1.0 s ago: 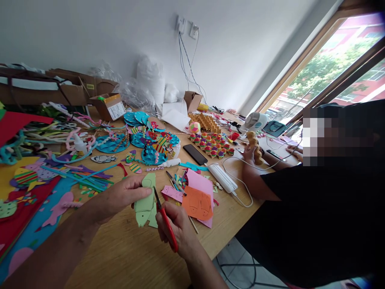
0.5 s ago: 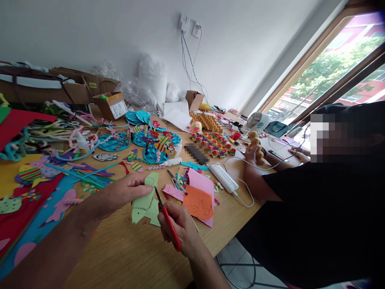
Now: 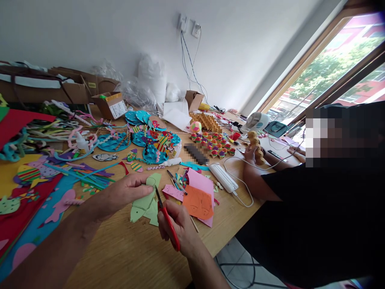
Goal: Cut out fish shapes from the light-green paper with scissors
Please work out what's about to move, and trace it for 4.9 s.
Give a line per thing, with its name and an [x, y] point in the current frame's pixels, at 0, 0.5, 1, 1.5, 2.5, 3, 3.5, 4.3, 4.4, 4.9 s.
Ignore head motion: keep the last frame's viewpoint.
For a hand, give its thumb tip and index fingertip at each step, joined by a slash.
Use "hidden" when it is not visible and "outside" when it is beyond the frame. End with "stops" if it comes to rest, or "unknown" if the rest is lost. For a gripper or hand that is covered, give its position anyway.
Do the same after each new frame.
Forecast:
red-handled scissors: [167, 218] [166, 217] [169, 199] [156, 195] [159, 197] [160, 199] [161, 202] [159, 204] [159, 204] [162, 202]
light-green paper fish: [144, 199] [141, 199] [155, 170] [141, 163] [138, 164] [139, 166] [139, 167] [136, 165] [136, 166] [148, 171]
left hand: [158, 189]/[153, 197] [157, 190]/[156, 195] [153, 170]/[155, 178] [148, 164]/[142, 167] [151, 166]/[146, 178] [151, 169]/[146, 179] [150, 171]/[143, 183] [148, 163]/[146, 169] [147, 160]/[145, 162] [150, 168]/[151, 161]
right hand: [155, 213]/[163, 226] [150, 211]/[164, 225] [161, 188]/[161, 208] [150, 182]/[146, 206] [151, 186]/[148, 205] [154, 188]/[151, 207] [151, 189]/[153, 212] [143, 196]/[153, 214] [143, 197]/[152, 214] [149, 193]/[155, 210]

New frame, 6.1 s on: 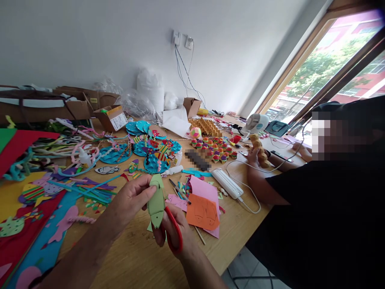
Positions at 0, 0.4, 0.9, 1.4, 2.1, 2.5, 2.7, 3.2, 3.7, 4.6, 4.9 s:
red-handled scissors: [172, 223] [174, 226] [174, 229] [175, 230] [174, 231] [175, 232] [174, 233] [172, 230] [171, 228] [168, 229] [167, 231]
light-green paper fish: [156, 201] [159, 202] [160, 202] [162, 202] [161, 204] [161, 206] [160, 207] [155, 210] [154, 214] [144, 223] [141, 227]
left hand: [159, 187]/[157, 195] [159, 187]/[159, 196] [159, 186]/[156, 198] [159, 187]/[158, 200] [159, 186]/[155, 199] [161, 187]/[157, 200] [160, 188]/[158, 199] [160, 190]/[157, 200] [158, 192]/[152, 204] [156, 199]/[154, 210] [154, 206]/[149, 214]
right hand: [158, 207]/[151, 228] [161, 208]/[152, 230] [162, 210]/[159, 234] [163, 212]/[158, 232] [160, 213]/[158, 233] [161, 212]/[154, 233] [162, 212]/[156, 233] [159, 211]/[155, 234] [155, 212]/[157, 233] [154, 220]/[163, 240] [152, 227]/[167, 241]

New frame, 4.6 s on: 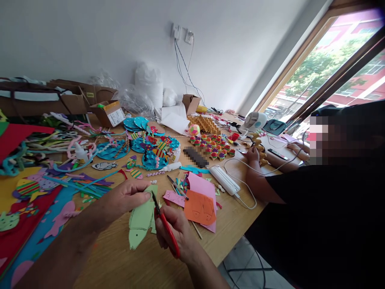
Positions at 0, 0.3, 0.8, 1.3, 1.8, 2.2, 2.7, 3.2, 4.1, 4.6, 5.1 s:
red-handled scissors: [165, 223] [165, 225] [166, 228] [165, 227] [166, 229] [169, 217] [162, 205] [160, 206] [161, 208] stops
light-green paper fish: [142, 218] [138, 221] [135, 225] [135, 225] [131, 229] [139, 206] [134, 180] [130, 183] stops
left hand: [153, 194]/[152, 204] [151, 201]/[146, 209] [152, 206]/[140, 214] [151, 206]/[138, 210] [146, 212]/[135, 215] [149, 187]/[153, 198] [153, 178]/[148, 184] [149, 176]/[145, 183] [153, 177]/[149, 187] stops
right hand: [151, 215]/[161, 234] [149, 222]/[164, 235] [150, 226]/[168, 236] [152, 221]/[165, 236] [152, 228]/[167, 239] [156, 212]/[166, 230] [155, 194]/[151, 214] [152, 196]/[148, 215] [154, 197]/[148, 213] [156, 197]/[152, 217] [155, 199]/[151, 219]

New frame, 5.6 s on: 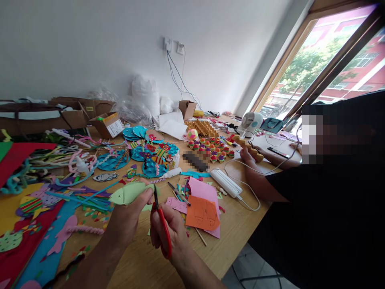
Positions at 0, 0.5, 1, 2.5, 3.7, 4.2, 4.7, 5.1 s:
red-handled scissors: [161, 218] [162, 219] [162, 220] [165, 223] [203, 216] [181, 216] [164, 203] [164, 199]
light-green paper fish: [129, 193] [131, 195] [130, 193] [135, 187] [153, 201] [147, 203] [150, 200] [145, 208]
left hand: [151, 187]/[149, 192] [153, 190]/[150, 196] [154, 190]/[150, 193] [156, 193]/[150, 194] [155, 207]/[148, 215] [148, 211]/[142, 216] [155, 206]/[153, 208] [140, 193]/[139, 196]
right hand: [152, 207]/[154, 230] [154, 209]/[154, 229] [154, 209]/[154, 230] [155, 212]/[158, 234] [187, 218]/[194, 217] [169, 219]/[172, 215] [156, 211]/[160, 205] [159, 202]/[163, 200]

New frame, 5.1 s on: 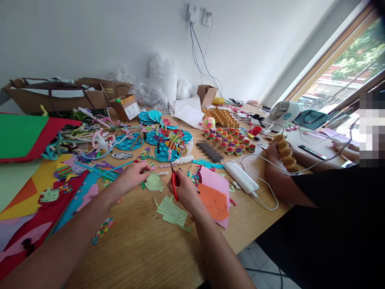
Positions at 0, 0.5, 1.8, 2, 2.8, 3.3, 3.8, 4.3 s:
red-handled scissors: [174, 182] [178, 180] [180, 180] [180, 180] [183, 184] [165, 215] [188, 200] [191, 174]
light-green paper piece with fish outline: [172, 212] [172, 212] [172, 212] [172, 205] [174, 173] [154, 141] [151, 143] [169, 158]
left hand: [152, 174]/[151, 176] [148, 184]/[153, 180] [164, 191]/[170, 191] unknown
right hand: [169, 185]/[172, 183] [173, 180]/[178, 181] [175, 179]/[180, 180] [175, 177]/[181, 180] [178, 180]/[179, 181] [171, 216]/[168, 212] [184, 203]/[184, 204] [172, 171]/[179, 168]

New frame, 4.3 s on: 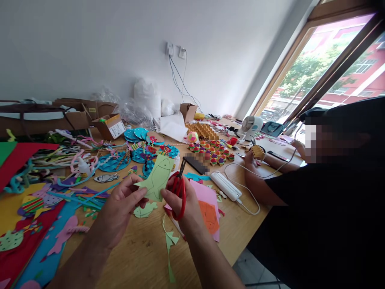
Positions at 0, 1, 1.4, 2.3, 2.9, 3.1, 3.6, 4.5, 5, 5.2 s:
red-handled scissors: [180, 190] [174, 189] [171, 191] [160, 218] stops
light-green paper piece with fish outline: [158, 178] [151, 173] [148, 172] [130, 165] [136, 167] [137, 167] [137, 168] [141, 170] stops
left hand: [150, 187]/[142, 187] [139, 176]/[138, 192] [149, 186]/[143, 200] [140, 182]/[140, 189] [145, 185]/[146, 190] [146, 185]/[146, 191] [146, 185]/[147, 191] stops
right hand: [162, 190]/[168, 186] [155, 192]/[162, 188] [153, 192]/[160, 188] [151, 210]/[158, 221] [146, 213]/[159, 227] [146, 213]/[159, 227] [148, 210]/[161, 225] stops

